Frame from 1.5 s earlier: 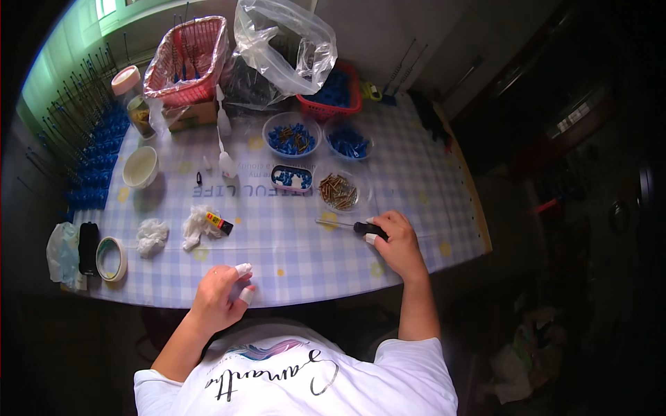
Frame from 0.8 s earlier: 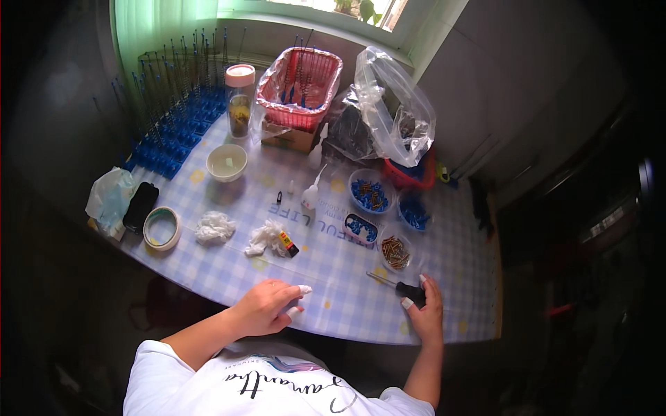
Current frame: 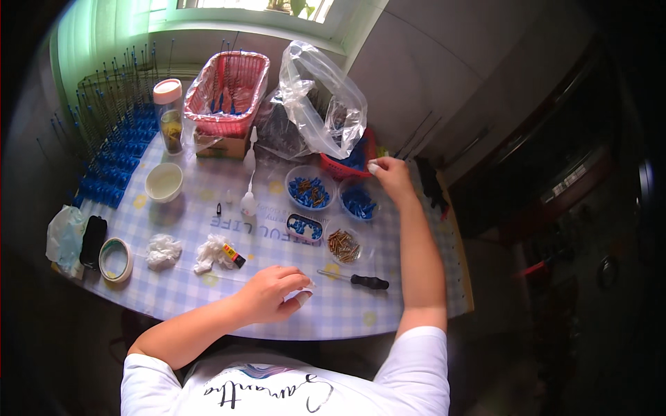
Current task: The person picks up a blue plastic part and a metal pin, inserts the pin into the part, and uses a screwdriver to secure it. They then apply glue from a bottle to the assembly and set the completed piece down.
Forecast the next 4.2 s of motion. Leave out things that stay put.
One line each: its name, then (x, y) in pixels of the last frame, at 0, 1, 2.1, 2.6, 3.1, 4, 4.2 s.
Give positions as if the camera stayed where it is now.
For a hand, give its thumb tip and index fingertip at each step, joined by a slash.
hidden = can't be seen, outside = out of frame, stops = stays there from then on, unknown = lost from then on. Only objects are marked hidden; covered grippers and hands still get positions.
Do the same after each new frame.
flat blue plate with hole: hidden (353, 166) (295, 280) stops
left hand: (305, 296)/(308, 287) (290, 288)/(295, 280) (274, 268)/(279, 253) (287, 293)/(297, 271) stops
right hand: (368, 168)/(371, 164) (356, 169)/(354, 161) (302, 281)/(295, 269) (341, 264)/(336, 253) (364, 141)/(363, 135) (356, 134)/(354, 129) (350, 135)/(348, 133)

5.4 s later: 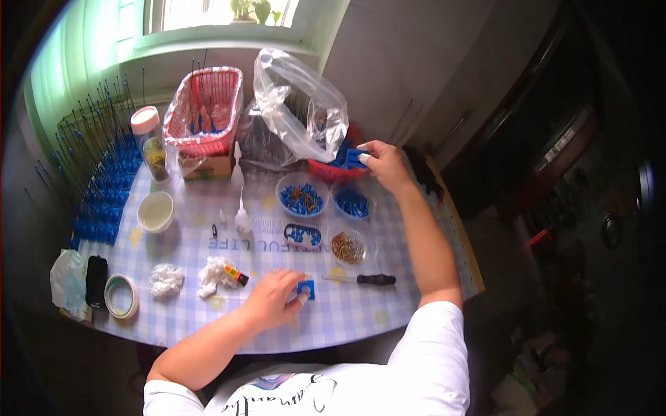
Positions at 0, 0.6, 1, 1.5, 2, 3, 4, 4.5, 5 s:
blue plastic housing: (355, 158) (311, 267) (290, 272) (286, 277) (275, 277) (281, 282) (276, 291) stops
left hand: (303, 298)/(304, 281) (288, 267)/(285, 240) (280, 279)/(279, 242) (281, 288)/(282, 253) (268, 279)/(268, 259) (269, 290)/(277, 259) (271, 298)/(275, 270) stops
right hand: (361, 158)/(359, 149) (319, 260)/(309, 247) (302, 263)/(288, 242) (299, 261)/(293, 251) (313, 291)/(309, 267) (298, 292)/(296, 274) (315, 275)/(316, 269) (357, 201)/(350, 190) (354, 208)/(353, 201)

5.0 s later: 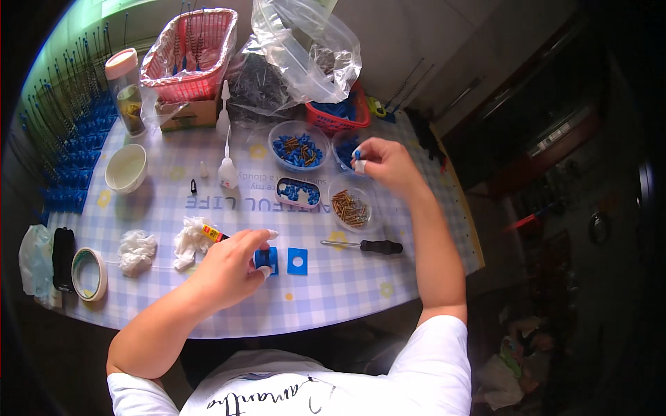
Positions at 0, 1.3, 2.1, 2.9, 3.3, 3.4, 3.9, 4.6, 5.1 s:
blue plastic housing: (266, 260) (269, 260) (270, 258) (274, 260) (275, 260) (275, 263) (275, 251) stops
small blue plastic insert: (358, 155) (267, 250) (275, 253) (272, 251) (269, 251) (270, 250) (276, 245) (282, 242) (276, 245)
left hand: (264, 273)/(271, 236) (266, 273)/(260, 248) (266, 270)/(264, 254) (268, 272)/(265, 253) (266, 273)/(267, 253) (266, 273)/(267, 254) (270, 270)/(269, 239) (280, 258)/(280, 234) (278, 259)/(280, 238)
right hand: (358, 167)/(357, 159) (280, 256)/(277, 251) (290, 260)/(279, 249) (298, 256)/(278, 247) (299, 258)/(274, 253) (296, 260)/(270, 255) (296, 253)/(282, 242) (293, 247)/(289, 234) (290, 249)/(286, 240)

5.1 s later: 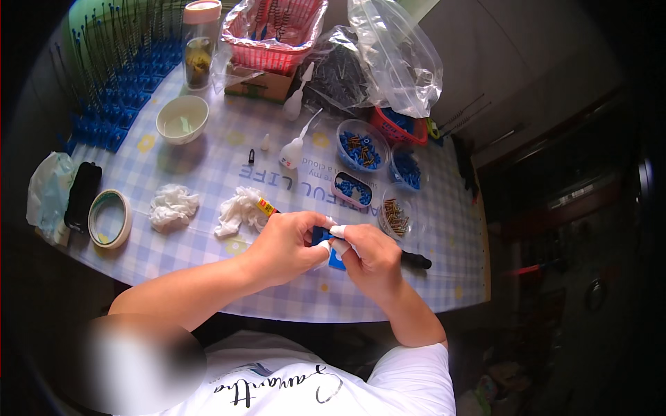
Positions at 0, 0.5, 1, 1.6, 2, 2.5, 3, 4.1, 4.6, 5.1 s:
blue plastic housing: (319, 236) (323, 236) (319, 241) (320, 230) (317, 223) (319, 223) (323, 222) stops
small blue plastic insert: (327, 235) (331, 233) (323, 234) (324, 222) (322, 215) (323, 213) (324, 210) (321, 214) (321, 216) (326, 220)
brass pin with blue cap: hidden hidden hidden hidden hidden (361, 136) (357, 204) (339, 226) stops
left hand: (323, 248)/(326, 229) (326, 243)/(328, 229) (322, 241)/(326, 230) (321, 234)/(325, 222) (317, 227)/(321, 216) (320, 227)/(323, 216) (321, 224)/(327, 212) (318, 229)/(327, 211) stops
right hand: (338, 242)/(340, 233) (340, 238)/(345, 224) (338, 241)/(339, 232) (396, 193)/(396, 184) (354, 144)/(356, 137) (359, 139)/(360, 132) (369, 203)/(367, 195) (343, 230)/(352, 226) (341, 235)/(347, 228) (340, 230)/(346, 223)

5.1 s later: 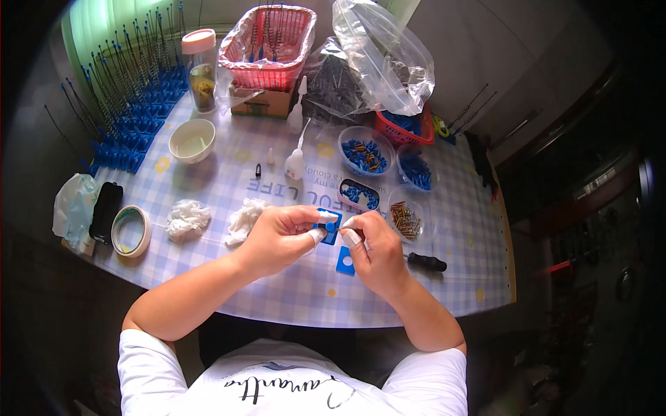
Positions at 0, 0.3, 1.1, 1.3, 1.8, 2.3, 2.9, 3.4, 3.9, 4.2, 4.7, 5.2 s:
blue plastic housing: (329, 227) (329, 230) (328, 225) (330, 228) (330, 235) (333, 230) (333, 232) (332, 238) (330, 235) (326, 235) (322, 235) (322, 240)
left hand: (319, 237)/(333, 220) (322, 240)/(335, 224) (325, 233)/(334, 215) (328, 233)/(337, 214) (331, 243)/(341, 222) (335, 245)/(338, 204) (332, 245)/(338, 206) (333, 249)/(338, 209) (333, 251)/(330, 207) (328, 250)/(321, 206) (322, 249)/(316, 205) (308, 244)/(307, 205)
right hand: (344, 234)/(349, 227) (340, 237)/(345, 232) (348, 234)/(350, 224) (344, 237)/(347, 225) (335, 244)/(343, 225) (347, 230)/(349, 214) (349, 241)/(346, 210) (344, 249)/(340, 221) (346, 244)/(343, 210) (338, 243)/(339, 221) (333, 258)/(341, 225) (325, 261)/(337, 225)

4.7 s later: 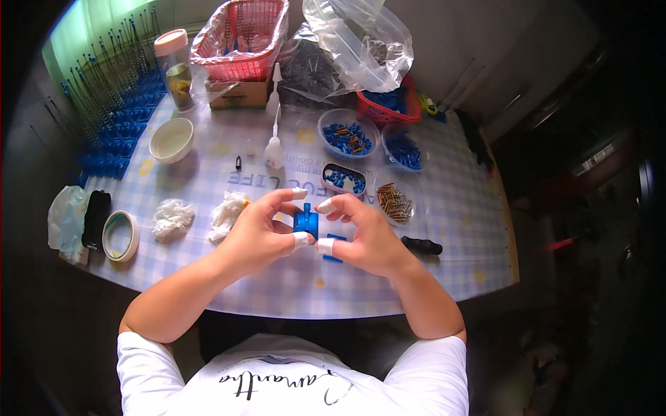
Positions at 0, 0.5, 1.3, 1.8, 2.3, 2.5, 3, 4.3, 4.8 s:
blue plastic housing: (306, 224) (306, 229) (304, 239) (304, 239) (304, 239) (304, 239) (304, 239) (301, 239) (306, 226)
small blue plastic insert: (307, 208) (307, 211) (304, 220) (304, 220) (304, 220) (304, 220) hidden (302, 221) (312, 208)
small metal pin: hidden hidden hidden hidden hidden (404, 192) (318, 214) hidden hidden
left hand: (307, 238)/(299, 194) (293, 234)/(290, 194) (288, 228)/(292, 204) (297, 233)/(302, 216) (300, 233)/(305, 216) (298, 229)/(303, 215) (305, 224)/(309, 211) (292, 206)/(293, 202) (294, 208)/(294, 205)
right hand: (320, 247)/(326, 212) (313, 250)/(321, 212) (415, 201)/(414, 190) (413, 195)/(410, 195) (409, 195)/(408, 193) (411, 195)/(408, 188) (325, 217)/(317, 211) (311, 253)/(311, 223) (311, 244)/(327, 207)

